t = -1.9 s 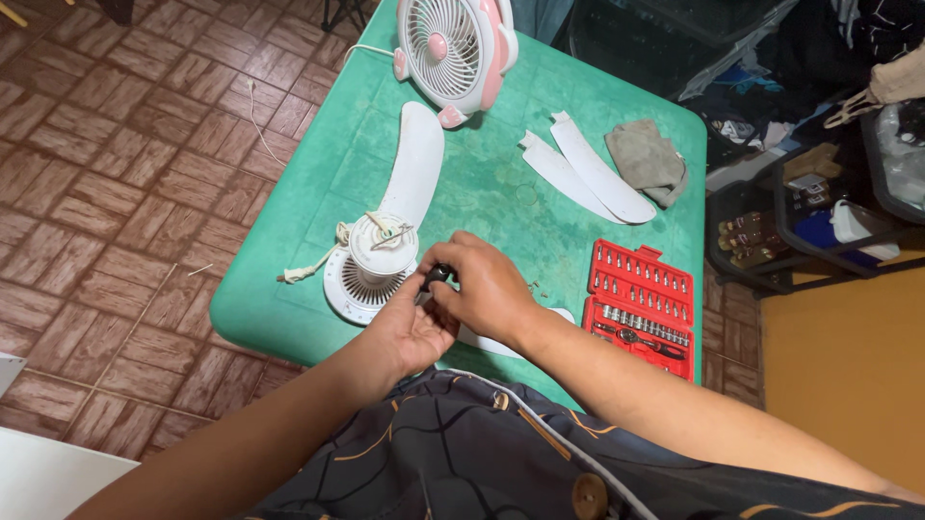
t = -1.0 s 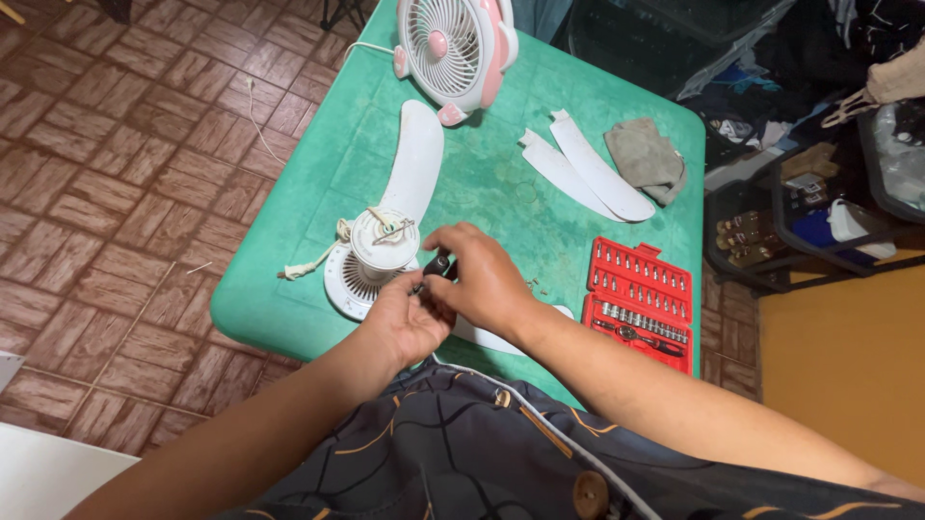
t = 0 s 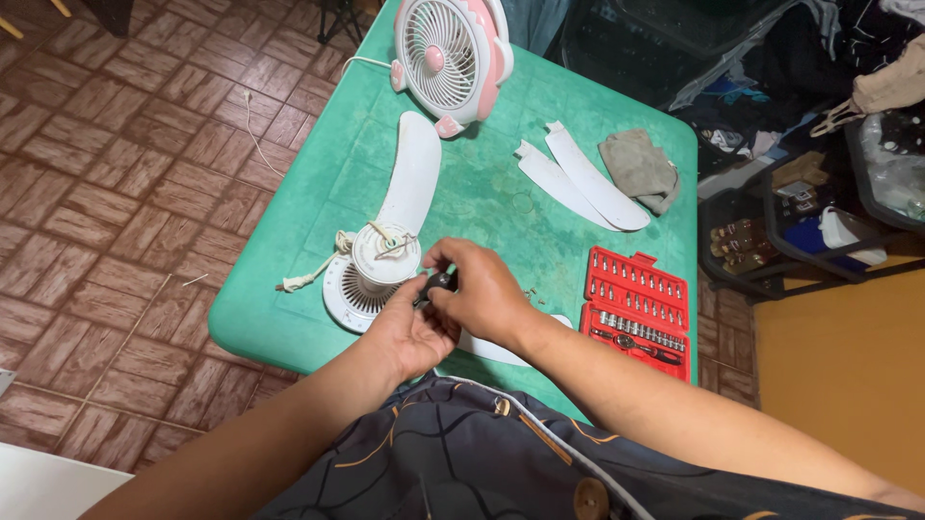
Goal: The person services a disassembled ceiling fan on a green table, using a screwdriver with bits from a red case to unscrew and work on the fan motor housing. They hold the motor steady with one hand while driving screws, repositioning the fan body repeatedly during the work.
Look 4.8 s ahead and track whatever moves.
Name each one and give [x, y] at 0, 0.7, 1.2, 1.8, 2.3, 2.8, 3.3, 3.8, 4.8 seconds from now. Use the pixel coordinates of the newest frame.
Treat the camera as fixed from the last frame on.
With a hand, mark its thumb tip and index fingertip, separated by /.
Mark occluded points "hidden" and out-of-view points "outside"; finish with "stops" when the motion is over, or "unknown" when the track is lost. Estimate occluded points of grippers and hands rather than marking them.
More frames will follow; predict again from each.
black-handled screwdriver: [437, 282] [439, 285] [442, 282] [447, 283] [441, 281] [438, 274] [453, 276] [464, 276] [554, 302]
left hand: [426, 281]/[439, 289] [428, 282]/[437, 292] [424, 279]/[438, 285] [433, 279]/[443, 290] [425, 280]/[442, 285] [423, 278]/[441, 282] [411, 318]/[422, 322] [420, 311]/[412, 295] [448, 315]/[437, 309]
right hand: [432, 292]/[433, 264] [427, 293]/[440, 275] [434, 295]/[438, 271] [437, 290]/[449, 273] [438, 293]/[441, 268] [437, 285]/[454, 268] [457, 288]/[448, 267] [472, 286]/[463, 265] [565, 307]/[562, 292]

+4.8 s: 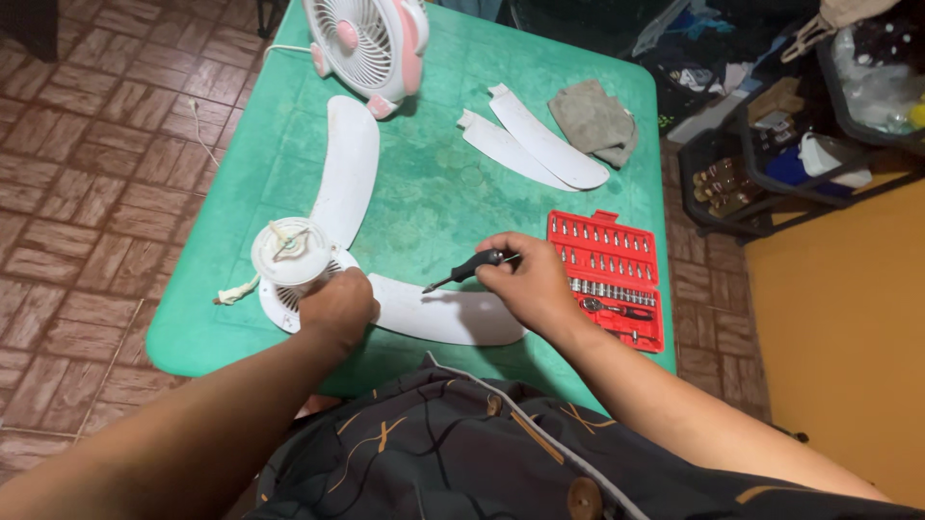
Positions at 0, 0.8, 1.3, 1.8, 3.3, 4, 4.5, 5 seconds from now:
black-handled screwdriver: [471, 267] [633, 320] [621, 291] [673, 284] [398, 182] [333, 220] [359, 227] [385, 227]
white fan blade: [448, 316] [448, 316] [467, 311] [533, 167] [538, 136] stops
white fan blade: [348, 169] [348, 169] [348, 169] [348, 169] [402, 204] [412, 293] [433, 302] [433, 302]
left hand: [369, 300]/[358, 294] [509, 289]/[494, 276] [446, 333]/[454, 290] [535, 185]/[536, 157] [286, 268]/[285, 187] [217, 276]/[293, 213] [283, 262]/[282, 230] [326, 224]/[334, 224]
right hand: [484, 271]/[481, 254] [657, 312]/[652, 309] [650, 282]/[643, 281] [702, 282]/[695, 279] [412, 170]/[416, 164] [332, 218]/[346, 207] [360, 221]/[373, 213] [381, 226]/[391, 215]

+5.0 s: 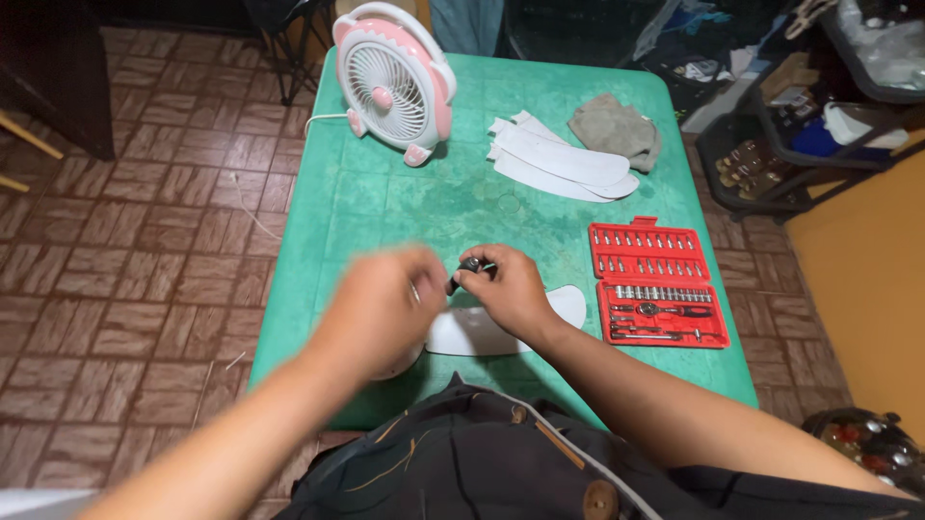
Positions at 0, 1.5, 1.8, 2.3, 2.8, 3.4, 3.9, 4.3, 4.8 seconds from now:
black-handled screwdriver: [461, 276] [521, 280] [519, 277] [513, 275] [485, 291] [439, 283] stops
bundled white power cord with plug: hidden [452, 279] [438, 296] [438, 296] [432, 281] [324, 297] stops
left hand: [423, 288]/[428, 286] [448, 252]/[439, 252] [353, 292]/[354, 311] [368, 286]/[343, 261] [418, 283]/[402, 273] [320, 319]/[309, 335] [422, 349]/[425, 354] [434, 324]/[445, 326] [423, 319]/[445, 329]
right hand: [459, 277]/[463, 263] [534, 269]/[534, 263] [532, 266]/[530, 260] [523, 266]/[521, 259] [493, 282]/[493, 272] [443, 275]/[444, 261] [436, 295]/[442, 276] [426, 299]/[431, 280] [431, 297]/[434, 278]

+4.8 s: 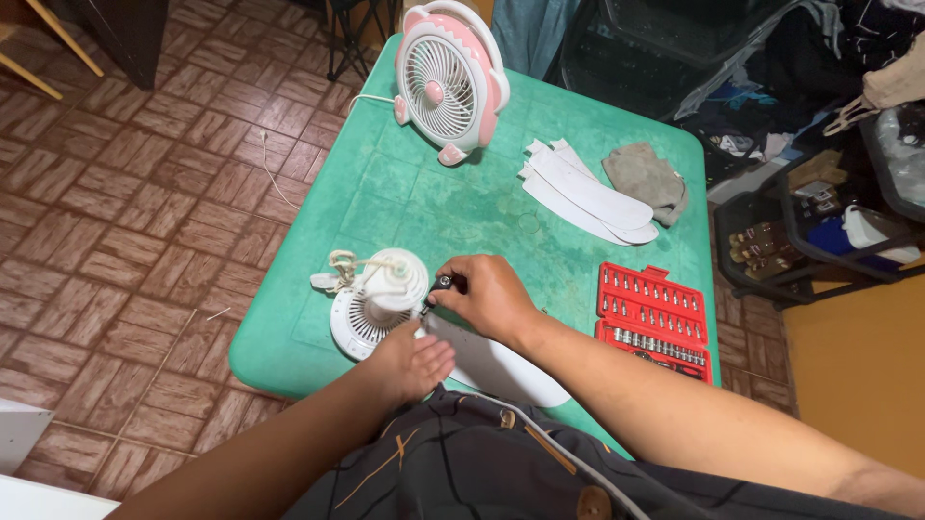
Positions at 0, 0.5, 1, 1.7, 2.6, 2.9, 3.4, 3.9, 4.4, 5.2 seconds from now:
left hand: [418, 319]/[437, 334] [428, 285]/[443, 295] [429, 283]/[450, 293] [422, 288]/[456, 284] [425, 289]/[448, 288] [428, 287]/[454, 280] [417, 286]/[450, 285] [414, 288]/[447, 284] [420, 288]/[444, 287] [417, 290]/[432, 288]
right hand: [434, 300]/[441, 282] [440, 307]/[437, 280] [442, 300]/[442, 279] [440, 302]/[454, 285] [436, 290]/[442, 272] [437, 289]/[454, 267] [432, 288]/[440, 272] [427, 291]/[430, 267] [441, 289]/[424, 272] [425, 290]/[442, 274]

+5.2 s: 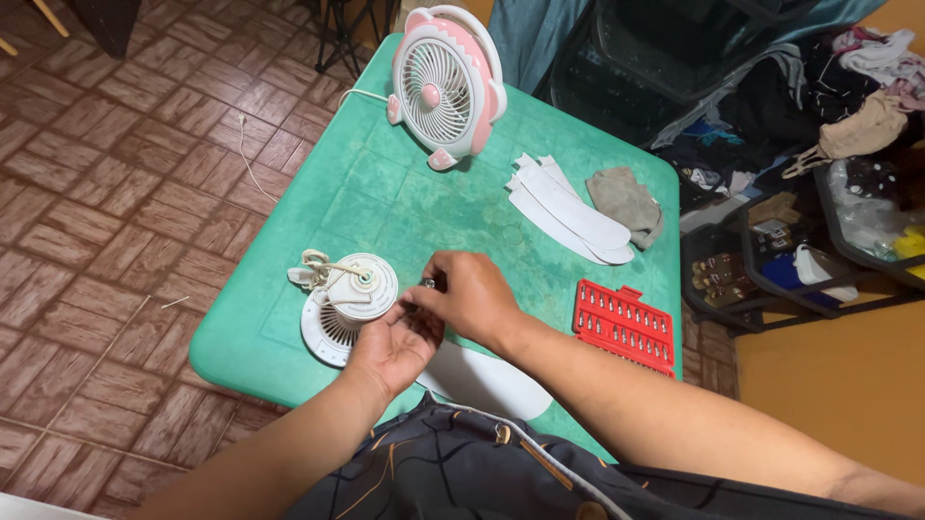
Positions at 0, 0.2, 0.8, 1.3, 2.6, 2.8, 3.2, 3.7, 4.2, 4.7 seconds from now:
right hand: [411, 299]/[429, 283] [408, 298]/[421, 275] [406, 296]/[425, 282] [416, 300]/[411, 270] [413, 297]/[412, 272] [412, 294]/[435, 275] [415, 292]/[435, 279] [418, 299]/[418, 275] [414, 303]/[421, 271] [418, 302]/[430, 283]

